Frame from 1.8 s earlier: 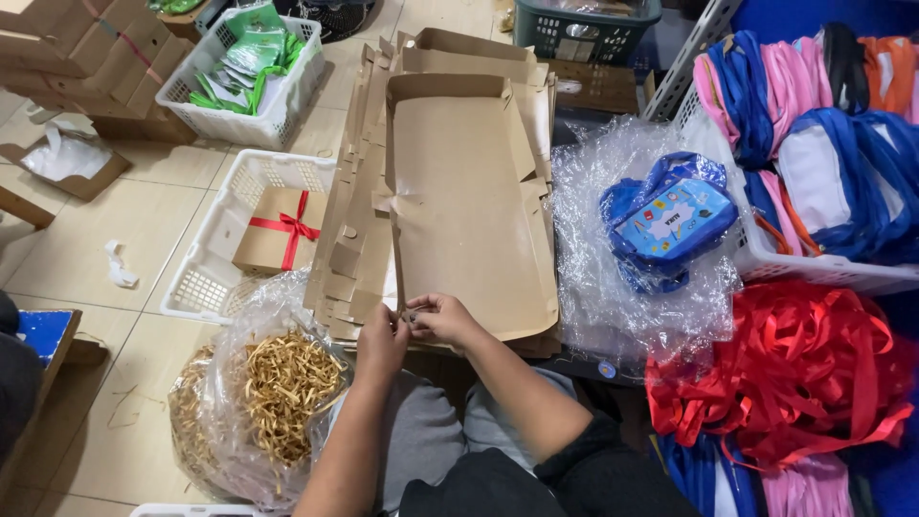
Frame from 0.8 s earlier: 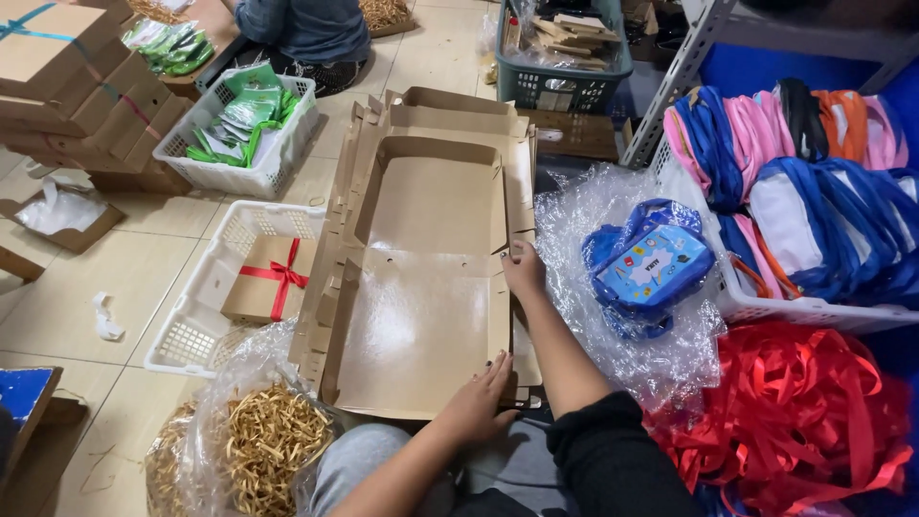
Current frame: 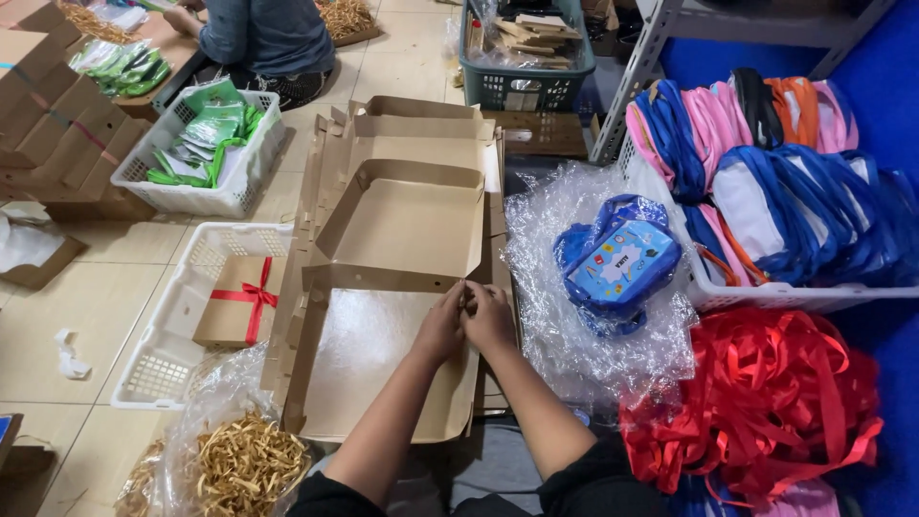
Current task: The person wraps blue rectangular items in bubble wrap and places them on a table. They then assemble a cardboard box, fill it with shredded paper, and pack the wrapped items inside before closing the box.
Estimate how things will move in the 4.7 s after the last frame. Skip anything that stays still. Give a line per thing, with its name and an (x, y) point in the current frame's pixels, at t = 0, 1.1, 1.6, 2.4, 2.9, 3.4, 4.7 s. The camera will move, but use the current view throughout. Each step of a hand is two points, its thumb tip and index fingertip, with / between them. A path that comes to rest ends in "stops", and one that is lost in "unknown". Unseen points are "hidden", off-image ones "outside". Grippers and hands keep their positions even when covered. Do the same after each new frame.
brown cardboard box with lid: (395, 287) (393, 290) (395, 290) (388, 292) (401, 282) (416, 280) (418, 290)
left hand: (461, 324)/(464, 283) (459, 320)/(461, 301) (459, 318)/(457, 308) (456, 330)/(465, 315) (342, 320)/(332, 301) (342, 341)/(340, 310) (344, 309)/(340, 300)
right hand: (464, 315)/(466, 289) (473, 307)/(480, 298) (472, 307)/(481, 300) (459, 308)/(467, 308) (457, 290)/(461, 278) (319, 282)/(320, 281) (348, 313)/(351, 312)

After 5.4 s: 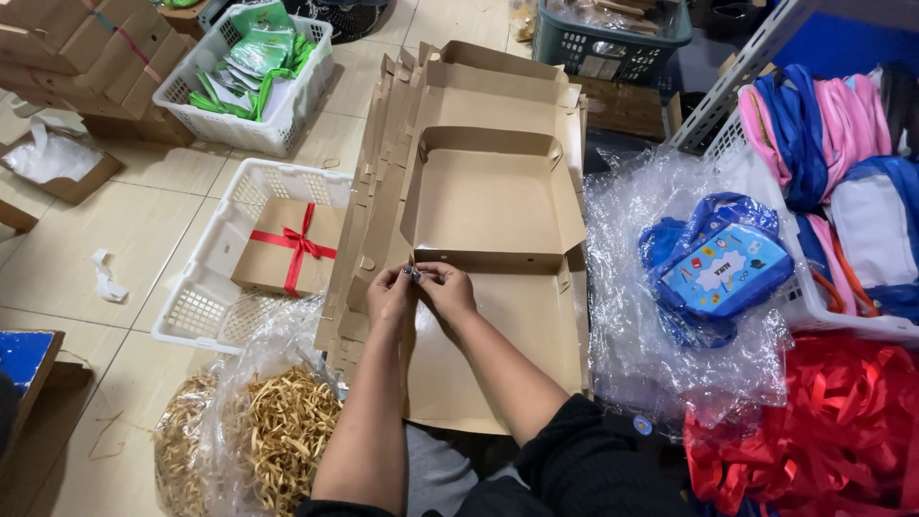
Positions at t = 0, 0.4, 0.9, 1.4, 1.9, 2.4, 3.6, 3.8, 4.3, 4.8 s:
brown cardboard box with lid: (492, 270) (493, 269) (491, 268) (494, 268) (491, 261) (494, 261) (494, 249) stops
clear plastic bag of shredded paper: (281, 424) (281, 424) (281, 424) (281, 424) (281, 424) (281, 424) (270, 449) (259, 464) (281, 448) (298, 450)
left hand: (408, 270)/(408, 265) (422, 276)/(406, 261) (416, 283)/(408, 262) (408, 280)/(411, 266) (406, 273)/(410, 259) (433, 289)/(413, 261) outside/(185, 489) outside/(155, 510) outside/(176, 505) outside/(247, 481)
right hand: (415, 278)/(416, 268) (425, 275)/(420, 264) (422, 274)/(419, 262) (427, 279)/(419, 266) (489, 407)/(468, 347) (495, 417)/(473, 369) (397, 424)/(378, 396) (329, 429)/(333, 403) (357, 377)/(353, 371) (327, 455)/(293, 439)

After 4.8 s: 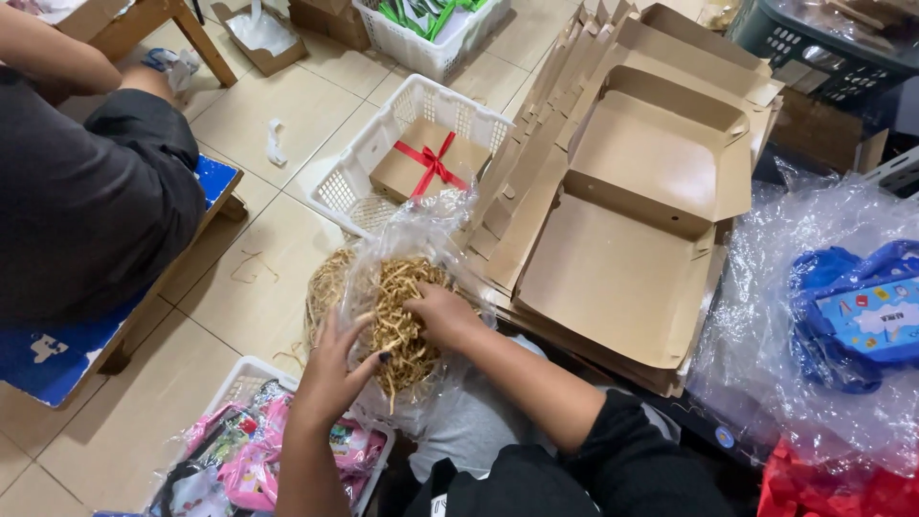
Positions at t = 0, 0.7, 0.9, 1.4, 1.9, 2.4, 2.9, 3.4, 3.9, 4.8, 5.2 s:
bunch of tan shredded paper: (406, 313) (587, 203) (746, 200) (610, 278) (649, 268) (622, 252) (625, 268) (609, 272) stops
left hand: (383, 357)/(374, 320) (435, 309)/(426, 263) (442, 321)/(428, 274) (459, 300)/(437, 255) (604, 294)/(614, 243) (599, 276)/(598, 254) (603, 290)/(603, 274) (567, 300)/(578, 239) (568, 296)/(577, 257) (433, 318)/(433, 289) (416, 326)/(407, 284)
right hand: (429, 333)/(406, 310) (637, 189)/(652, 176) (804, 206)/(823, 187) (675, 284)/(674, 258) (674, 283)/(693, 254) (617, 291)/(624, 273) (641, 319)/(635, 298) (612, 332)/(636, 271) (638, 302)/(649, 265) (497, 300)/(487, 290) (651, 285)/(664, 243)

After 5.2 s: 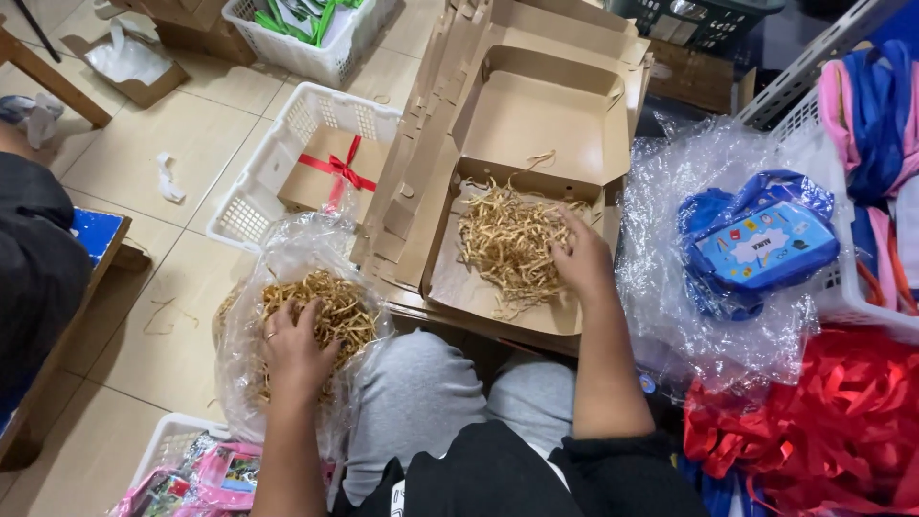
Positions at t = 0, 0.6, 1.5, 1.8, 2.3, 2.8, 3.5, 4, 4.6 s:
small bunch of tan shredded paper: hidden (304, 299) (599, 187) (524, 265) (504, 273) (514, 267) (512, 264) (520, 264) (529, 264)
left hand: (336, 343)/(318, 303) (300, 314)/(299, 302) (395, 317)/(381, 277) (379, 313)/(376, 305) (324, 308)/(305, 284) (513, 265)/(497, 242) (523, 287)/(512, 256) (483, 275)/(483, 245) (520, 292)/(515, 242)
right hand: (554, 254)/(557, 211) (480, 295)/(476, 248) (610, 206)/(619, 187) (545, 284)/(539, 257) (497, 300)/(483, 252) (523, 299)/(516, 275) (557, 247)/(536, 224) (558, 227)/(557, 201) (529, 211)/(535, 178)

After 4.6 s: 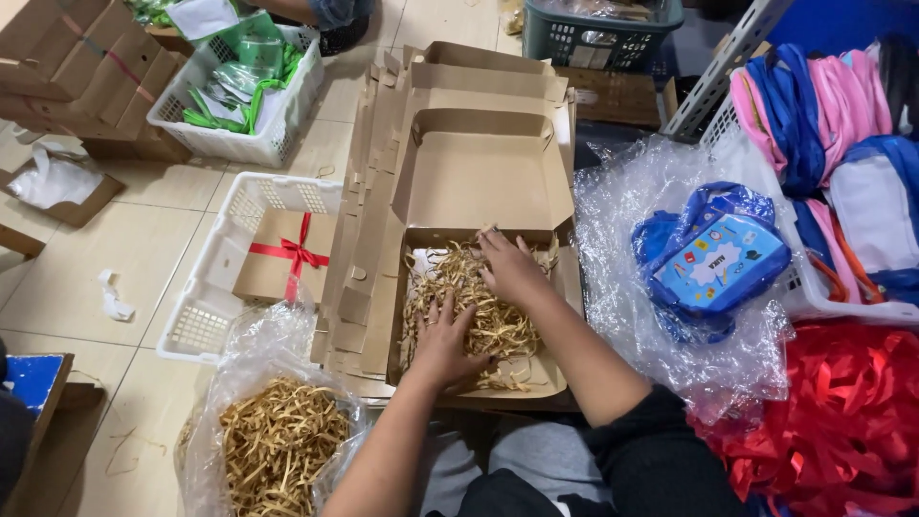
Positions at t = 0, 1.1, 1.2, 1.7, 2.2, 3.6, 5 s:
bunch of tan shredded paper: (474, 309) (505, 348) stops
small bunch of tan shredded paper: (492, 329) (500, 351) (500, 351) (500, 351) hidden hidden hidden
light blue printed pouch in plastic wrap: (719, 263) (719, 263) (719, 263) (709, 278) (467, 295) (480, 277) (526, 307)
dark blue printed pouch in plastic wrap: (728, 204) (728, 204) (728, 204) (728, 204) (728, 204) (728, 204) (684, 239)
left hand: (489, 361)/(475, 308) (433, 335)/(417, 306) (429, 327)/(406, 291) (463, 334)/(464, 319) (442, 314)/(414, 282) (467, 289)/(456, 256) outside
right hand: (482, 274)/(481, 240) (579, 369)/(545, 345) (572, 373)/(544, 350) (674, 335)/(673, 301) (531, 310)/(517, 317) (529, 287)/(507, 255) (693, 280)/(712, 271)

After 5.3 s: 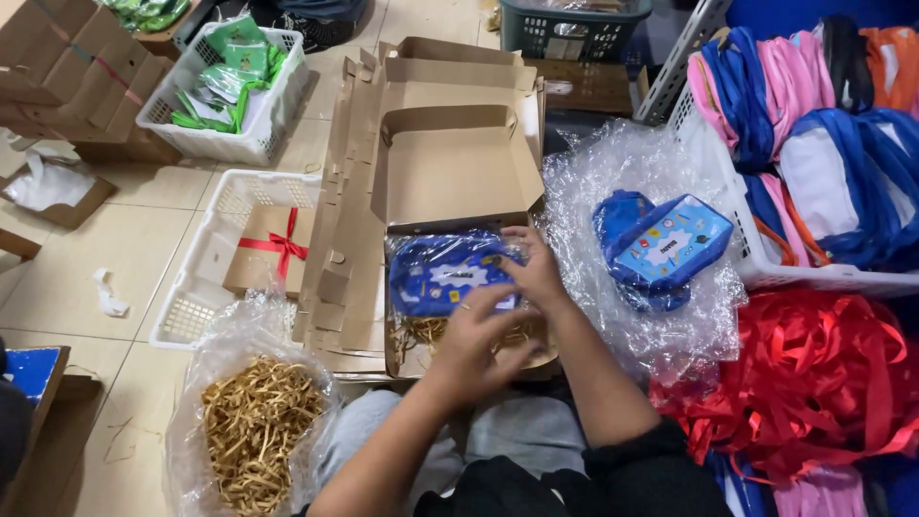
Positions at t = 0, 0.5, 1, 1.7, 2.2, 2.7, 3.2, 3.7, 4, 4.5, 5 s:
light blue printed pouch in plastic wrap: (672, 241) (672, 241) (672, 241) (660, 238) (635, 243) (615, 237) (454, 333) (455, 330) (457, 330) (467, 331) (468, 333)
left hand: (538, 349)/(540, 313) (469, 325)/(447, 281) (475, 319)/(444, 278) (435, 295)/(424, 271) (472, 335)/(447, 295) (462, 309)/(446, 281) (402, 295)/(397, 274) (459, 321)/(442, 285) (461, 324)/(445, 286) stops
right hand: (488, 264)/(500, 232) (472, 310)/(475, 267) (504, 297)/(511, 250) (682, 280)/(686, 275) (607, 289)/(631, 270) (632, 272)/(641, 255) (477, 307)/(464, 301) (473, 341)/(465, 300) (471, 343)/(464, 302) (556, 287)/(570, 244) (688, 269)/(681, 257)

